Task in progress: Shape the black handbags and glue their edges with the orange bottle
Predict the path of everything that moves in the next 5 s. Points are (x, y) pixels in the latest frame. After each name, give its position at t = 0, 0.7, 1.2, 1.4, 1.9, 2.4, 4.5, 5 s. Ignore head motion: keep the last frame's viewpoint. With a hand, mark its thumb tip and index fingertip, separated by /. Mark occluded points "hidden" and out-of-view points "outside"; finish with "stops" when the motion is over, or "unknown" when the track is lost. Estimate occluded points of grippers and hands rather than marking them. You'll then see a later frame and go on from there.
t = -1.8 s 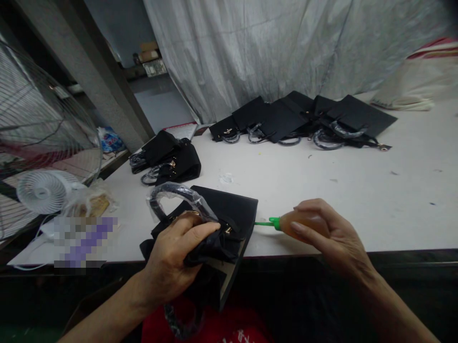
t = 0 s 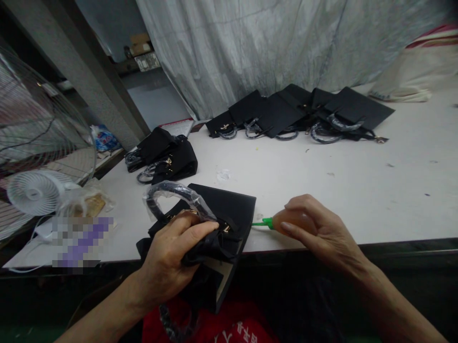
black handbag with plastic-wrapped handles: (208, 236) (209, 235) (208, 238) (208, 239) (204, 242) (204, 246) (213, 246) (215, 246)
orange glue bottle with green nozzle: (293, 224) (296, 230) (296, 239) (297, 255) (296, 255) (296, 270) hidden outside
left hand: (201, 244)/(216, 226) (201, 243)/(218, 226) (202, 244)/(217, 226) (200, 244)/(218, 226) (202, 247)/(219, 229) (202, 248)/(219, 230) (211, 251)/(223, 234) (213, 251)/(224, 234)
right hand: (285, 225)/(287, 215) (286, 227)/(287, 215) (288, 239)/(292, 224) (288, 252)/(289, 236) (287, 262)/(289, 244) (287, 275)/(288, 255) unknown

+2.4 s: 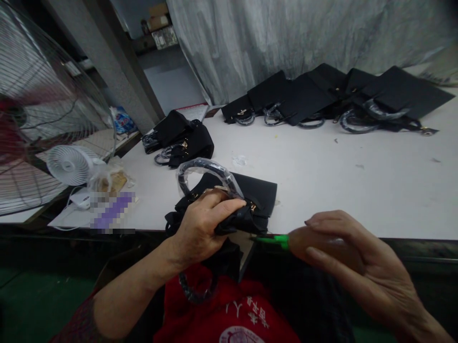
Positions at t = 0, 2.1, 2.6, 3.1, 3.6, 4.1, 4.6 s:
black handbag with plastic-wrapped handles: (229, 217) (238, 219) (240, 218) (240, 218) (240, 216) (238, 214) (196, 164)
orange glue bottle with green nozzle: (322, 248) hidden (353, 307) (344, 276) (336, 252) (334, 247) (409, 211)
left hand: (227, 220)/(245, 204) (235, 223)/(249, 208) (236, 224)/(250, 208) (238, 225)/(252, 209) (237, 224)/(251, 209) (235, 216)/(249, 202) (224, 143)/(231, 157)

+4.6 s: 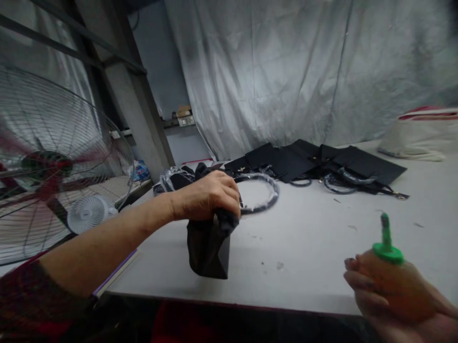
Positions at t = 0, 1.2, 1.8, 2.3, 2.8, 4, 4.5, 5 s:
black handbag with plastic-wrapped handles: (210, 229) (290, 225) (300, 226) (284, 235) (267, 244) hidden (250, 223) (242, 225)
orange glue bottle with green nozzle: (396, 282) (339, 229) (336, 219) (325, 223) (314, 227) (262, 239) (283, 263) (293, 247)
right hand: (397, 271)/(367, 252) (350, 198)/(313, 208) (358, 208)/(323, 206) unknown

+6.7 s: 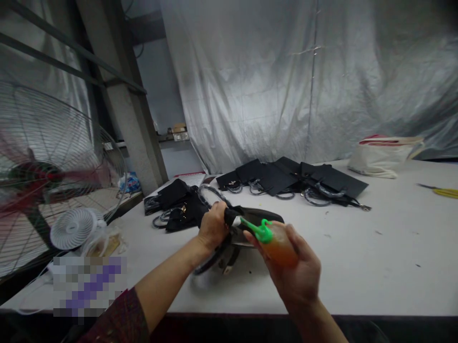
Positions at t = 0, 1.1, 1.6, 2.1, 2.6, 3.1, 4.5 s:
black handbag with plastic-wrapped handles: (243, 226) (249, 257) (259, 266) (258, 268) stops
orange glue bottle with green nozzle: (278, 244) (390, 300) (371, 281) (351, 271) (347, 277) (343, 284) (337, 285)
left hand: (226, 218)/(228, 213) (275, 228)/(279, 230) (288, 252)/(285, 251) (287, 253)/(285, 252) (288, 253)/(285, 252) (289, 254)/(286, 252) (285, 251)/(285, 252)
right hand: (289, 228)/(277, 225) (404, 280)/(382, 272) (364, 269)/(372, 266) (344, 263)/(350, 259) (339, 266)/(344, 262) (335, 271)/(340, 269) (332, 278)/(338, 273)

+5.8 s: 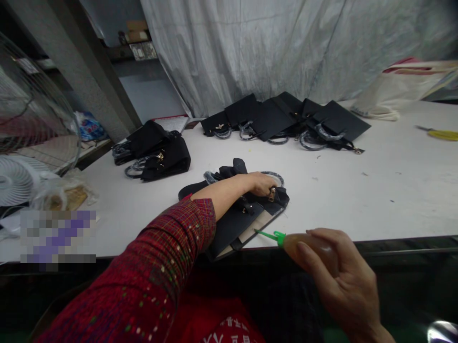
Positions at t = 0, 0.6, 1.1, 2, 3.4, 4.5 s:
black handbag with plastic-wrapped handles: (239, 213) (239, 213) (239, 212) (235, 209) (162, 199) (160, 202)
orange glue bottle with green nozzle: (308, 251) (294, 265) (296, 260) (297, 263) (249, 193) (249, 191)
left hand: (271, 197)/(270, 197) (271, 198)/(271, 197) (271, 198)/(270, 197) (268, 188)/(271, 187) (186, 173)/(189, 175) (184, 181)/(184, 182)
right hand: (303, 246)/(308, 235) (290, 260)/(293, 245) (291, 259)/(296, 246) (295, 256)/(298, 246) (244, 191)/(249, 184) (242, 192)/(246, 184)

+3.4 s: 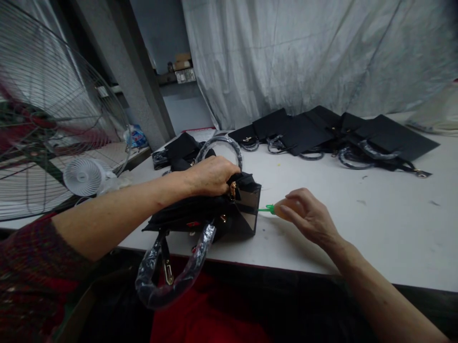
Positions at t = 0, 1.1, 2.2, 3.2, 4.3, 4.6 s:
black handbag with plastic-wrapped handles: (208, 205) (207, 207) (211, 226) (211, 244) stops
orange glue bottle with green nozzle: (288, 210) (289, 207) (292, 229) (296, 245) (293, 256) (292, 258)
left hand: (229, 184)/(231, 186) (229, 190)/(228, 192) (209, 219)/(217, 222) (194, 256)/(212, 250) (191, 265)/(211, 252) (189, 267)/(209, 253)
right hand: (284, 207)/(288, 200) (281, 208)/(286, 199) (288, 225)/(290, 218) (289, 244)/(294, 233) (287, 250)/(289, 243) (285, 248)/(287, 242)

